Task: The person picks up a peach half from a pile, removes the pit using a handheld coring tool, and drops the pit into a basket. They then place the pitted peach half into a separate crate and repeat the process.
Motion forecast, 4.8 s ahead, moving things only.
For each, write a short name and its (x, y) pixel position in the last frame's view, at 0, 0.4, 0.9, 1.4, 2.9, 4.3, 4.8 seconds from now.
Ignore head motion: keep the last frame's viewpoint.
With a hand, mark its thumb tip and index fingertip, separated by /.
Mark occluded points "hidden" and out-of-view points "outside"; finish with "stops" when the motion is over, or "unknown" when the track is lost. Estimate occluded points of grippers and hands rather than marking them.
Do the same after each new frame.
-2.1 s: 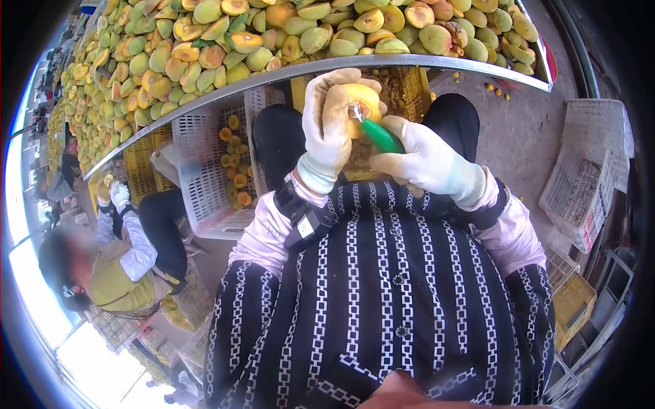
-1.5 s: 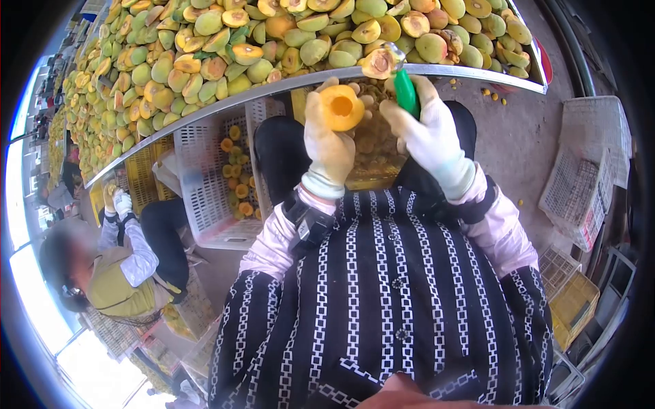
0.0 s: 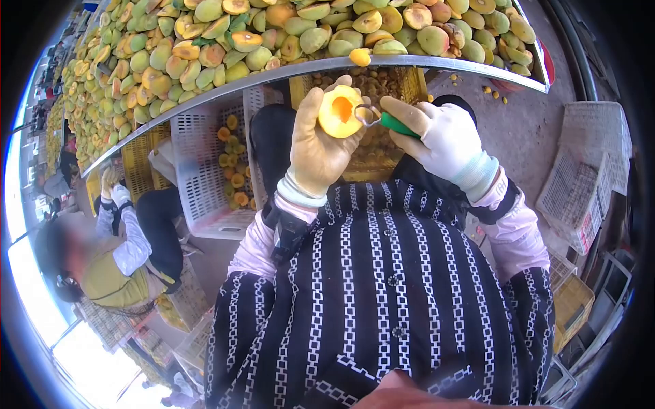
green-handled coring tool: (392, 123) (378, 133) (354, 137) (368, 135) (383, 119) (374, 137) (381, 145)
yellow peach half: hidden hidden hidden hidden (254, 62) (358, 107) (360, 131)
left hand: (309, 93)/(345, 82) (319, 99)/(351, 84) (320, 109)/(325, 79) (298, 89)/(331, 77) (242, 66)/(255, 49) (346, 73)/(367, 92) (353, 88)/(376, 114)
right hand: (394, 136)/(388, 101) (385, 147)/(379, 111) (352, 154)/(350, 147) (375, 149)/(371, 119) (387, 135)/(385, 104) (380, 155)/(387, 139) (389, 162)/(391, 143)

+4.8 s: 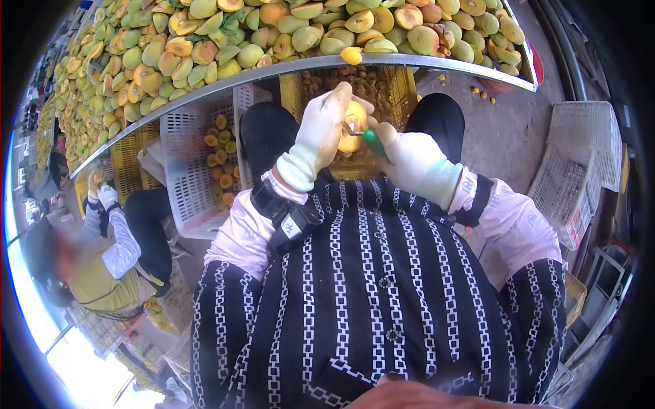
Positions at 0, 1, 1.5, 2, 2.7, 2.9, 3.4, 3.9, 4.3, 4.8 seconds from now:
green-handled coring tool: (372, 140) (363, 133) (364, 142) (360, 147) (361, 127) (365, 125) (348, 113) (339, 110) (346, 107) (364, 100)
yellow peach half: (351, 126) (342, 114) (341, 130) (345, 131) (348, 104) (341, 103) (332, 88) (324, 89) (322, 85) (333, 86)
left hand: (345, 83)/(367, 109) (325, 78)/(351, 87) (355, 92)/(368, 124) (346, 92)/(371, 118) (327, 72)/(353, 76) (320, 78)/(346, 74) (302, 68)/(327, 61) (294, 71)/(328, 68) (293, 67)/(317, 61) (306, 69)/(342, 72)
right hand: (379, 157)/(382, 139) (358, 164)/(355, 149) (373, 170)/(369, 167) (367, 176)/(360, 159) (357, 153)/(356, 135) (361, 157)/(360, 158) (341, 136)/(348, 133) (334, 137)/(338, 131) (331, 124)/(344, 137) (351, 108)/(354, 124)

